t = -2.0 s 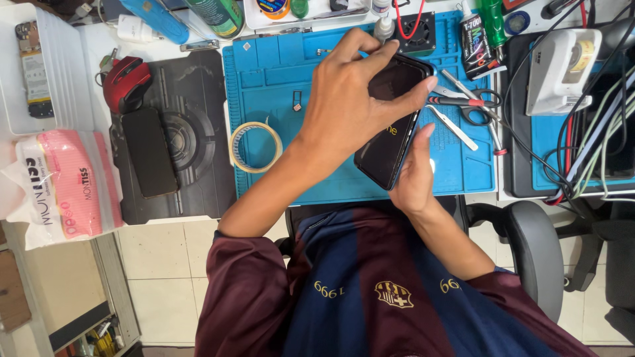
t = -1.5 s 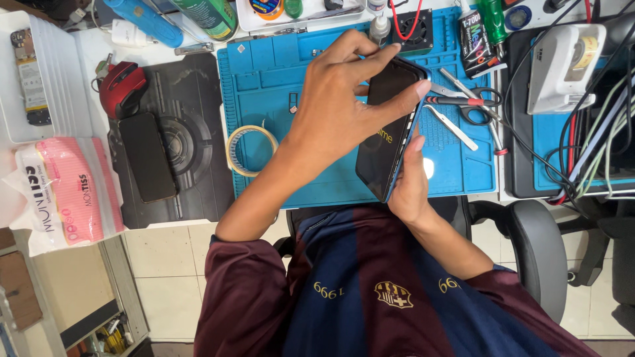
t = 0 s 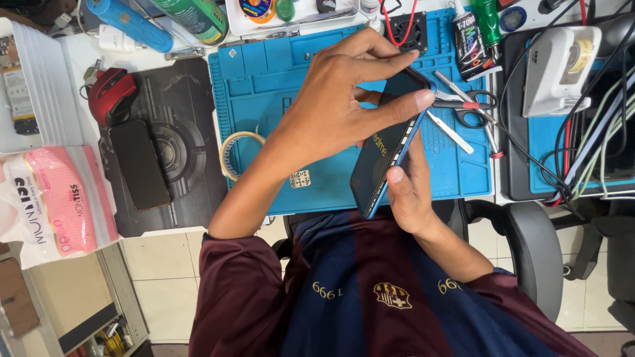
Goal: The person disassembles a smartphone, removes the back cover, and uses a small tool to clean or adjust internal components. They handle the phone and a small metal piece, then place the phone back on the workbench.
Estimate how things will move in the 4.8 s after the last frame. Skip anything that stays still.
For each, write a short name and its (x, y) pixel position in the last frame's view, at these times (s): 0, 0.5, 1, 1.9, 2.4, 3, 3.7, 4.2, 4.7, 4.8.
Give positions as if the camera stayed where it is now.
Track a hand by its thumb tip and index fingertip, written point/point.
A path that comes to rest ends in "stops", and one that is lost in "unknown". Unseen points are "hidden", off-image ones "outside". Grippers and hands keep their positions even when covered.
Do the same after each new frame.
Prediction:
realme smartphone body: (389, 145) (386, 142) (387, 138) (388, 137) (388, 137) (389, 134) (390, 131) stops
phone back cover with blue rim: (401, 151) (399, 148) (400, 143) (402, 141) (402, 142) (403, 139) (404, 135) stops
left hand: (427, 100)/(418, 54) (426, 100)/(414, 57) (424, 93)/(411, 48) (424, 92)/(409, 45) (424, 91)/(409, 44) (427, 89)/(408, 43) (427, 82)/(404, 40) (424, 84)/(401, 43) (424, 76)/(402, 38) (425, 76)/(403, 36)
right hand: (396, 171)/(388, 113) (390, 170)/(385, 108) (387, 164)/(400, 102) (392, 165)/(403, 96) (395, 164)/(403, 99) (397, 163)/(405, 96) (401, 163)/(404, 95) (399, 163)/(403, 95) (404, 158)/(403, 95) (404, 157)/(403, 96)

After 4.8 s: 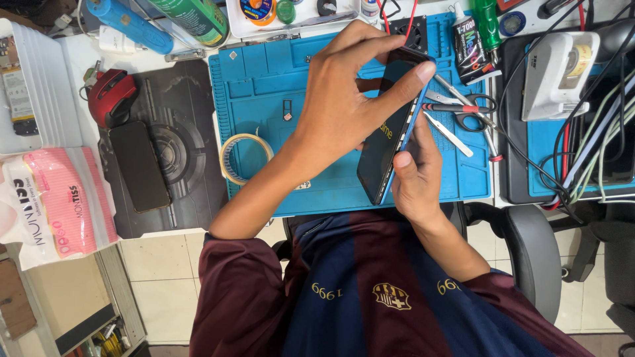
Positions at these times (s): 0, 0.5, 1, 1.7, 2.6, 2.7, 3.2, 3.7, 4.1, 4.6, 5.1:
realme smartphone body: (392, 128) (392, 127) (394, 121) (399, 106) stops
phone back cover with blue rim: (407, 132) (407, 131) (409, 125) (415, 106) stops
left hand: (426, 76)/(405, 36) (427, 75)/(404, 37) (425, 67)/(406, 29) (409, 51)/(397, 15) (405, 46)/(394, 10) (409, 50)/(397, 14) (415, 53)/(406, 17) stops
right hand: (404, 157)/(404, 96) (404, 158)/(404, 95) (410, 153)/(408, 95) (410, 150)/(407, 89) (416, 148)/(411, 87) (414, 147)/(410, 88) (412, 148)/(412, 88) stops

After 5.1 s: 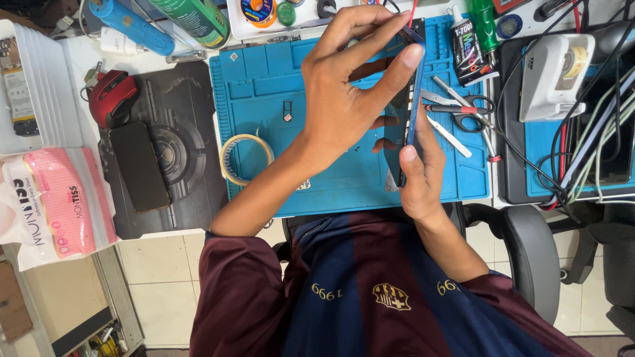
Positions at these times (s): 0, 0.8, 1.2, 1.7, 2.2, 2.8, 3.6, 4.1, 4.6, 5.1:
realme smartphone body: (401, 107) (401, 107) (400, 109) (357, 135) (346, 169) (355, 176) (341, 180) stops
phone back cover with blue rim: (415, 107) (413, 108) (412, 109) (417, 100) (440, 105) (451, 110) (401, 131) (398, 167) (399, 155) (399, 162)
left hand: (417, 56)/(407, 19) (416, 54)/(406, 20) (416, 55)/(407, 20) (334, 75)/(335, 51) (325, 134)/(313, 110) (389, 129)/(362, 109) (364, 98)/(359, 97) (364, 147)/(368, 137) (365, 139)/(364, 133) (363, 147)/(361, 141)
right hand: (409, 148)/(406, 93) (409, 149)/(406, 92) (407, 149)/(405, 91) (459, 120)/(400, 88) (481, 115)/(430, 95) (488, 124)/(443, 99) (434, 139)/(407, 122) (412, 144)/(399, 139) (405, 134)/(396, 128) (403, 139)/(395, 133)

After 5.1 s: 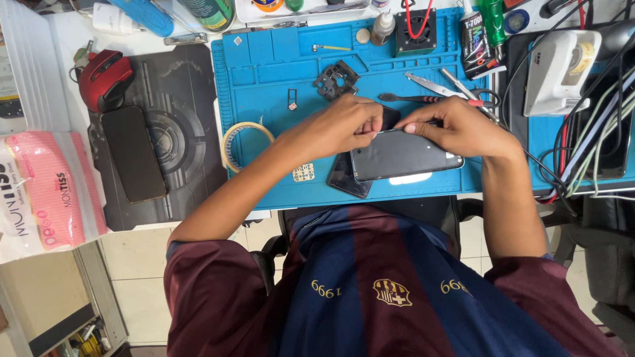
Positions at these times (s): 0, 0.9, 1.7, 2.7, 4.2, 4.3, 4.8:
left hand: (372, 138)/(370, 131) (383, 133)/(379, 126) (386, 133)/(371, 124) (393, 132)/(389, 124) (352, 128)/(349, 121) (349, 128)/(346, 122) (352, 132)/(348, 127)
right hand: (410, 132)/(401, 126) (411, 126)/(405, 121) (411, 124)/(400, 119) (419, 128)/(411, 120) outside (634, 246)/outside outside

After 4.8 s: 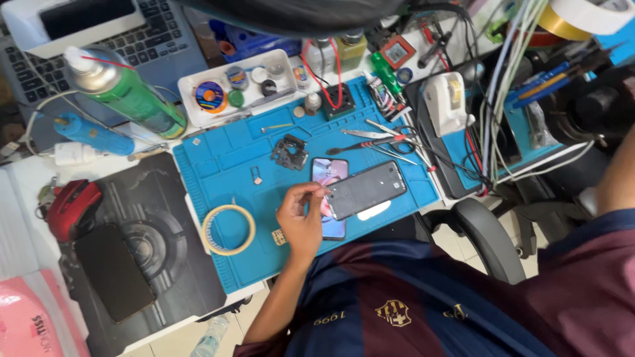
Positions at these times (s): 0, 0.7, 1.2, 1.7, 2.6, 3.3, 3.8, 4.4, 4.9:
small black glue tube: hidden hidden hidden hidden (407, 68) (352, 155) (324, 148) (326, 147) (361, 145)
small black cap: hidden hidden hidden hidden hidden (372, 141) (359, 138) (347, 135) (347, 135)
silver tweezers: (396, 156) (396, 156) (396, 156) (396, 156) (396, 156) (396, 156) (396, 156) (396, 156) (413, 145)
left hand: (322, 189)/(317, 187) (317, 190)/(312, 187) (323, 184)/(319, 183) (313, 183)/(308, 182) (339, 196)/(337, 189) (359, 162)/(358, 139) (331, 153)/(324, 143) (327, 151)/(322, 138) (360, 148)/(353, 133)
right hand: (588, 123)/(598, 106) (531, 139)/(531, 126) (466, 166)/(465, 155) (415, 120)/(412, 111) (425, 77)/(424, 67) (371, 141)/(369, 131) (347, 146)/(340, 134) (395, 128)/(395, 124) (421, 152)/(424, 143)

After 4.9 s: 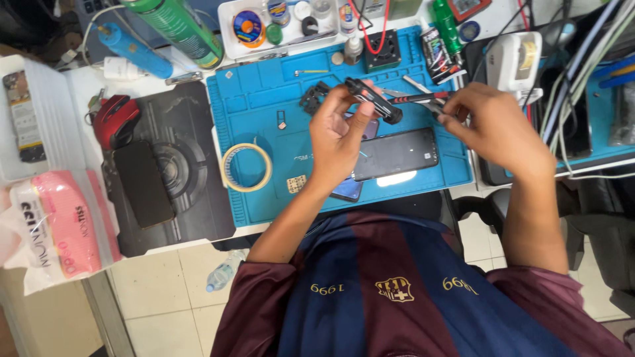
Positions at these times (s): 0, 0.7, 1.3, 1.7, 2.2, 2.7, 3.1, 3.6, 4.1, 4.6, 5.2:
small black glue tube: (374, 101) (389, 119) (398, 137) (378, 119) (351, 107) (357, 114) (355, 119) (375, 112) (398, 114) stops
silver tweezers: (439, 112) (402, 142) (400, 139) (399, 137) (440, 125) (439, 134) (439, 134) (439, 134) (439, 134) hidden hidden
thin red-handled tool: hidden hidden hidden hidden hidden hidden hidden (479, 58) (449, 86) (440, 91) (432, 96)
left hand: (371, 104)/(369, 86) (387, 124)/(383, 102) (407, 145)/(401, 119) (374, 120)/(366, 96) (356, 116)/(349, 92) (364, 127)/(355, 104) (364, 126)/(357, 105) (382, 121)/(373, 102) (406, 120)/(400, 104) (405, 118)/(396, 104) (404, 119)/(395, 105)
right hand: (444, 120)/(450, 111) (408, 140)/(404, 138) (394, 156)/(391, 139) (403, 142)/(406, 134) (443, 141)/(456, 136) (456, 71)/(466, 68) (437, 75)/(451, 67) (478, 61)/(482, 64) (449, 85)/(456, 78) (436, 93)/(444, 86) (428, 96)/(436, 90)

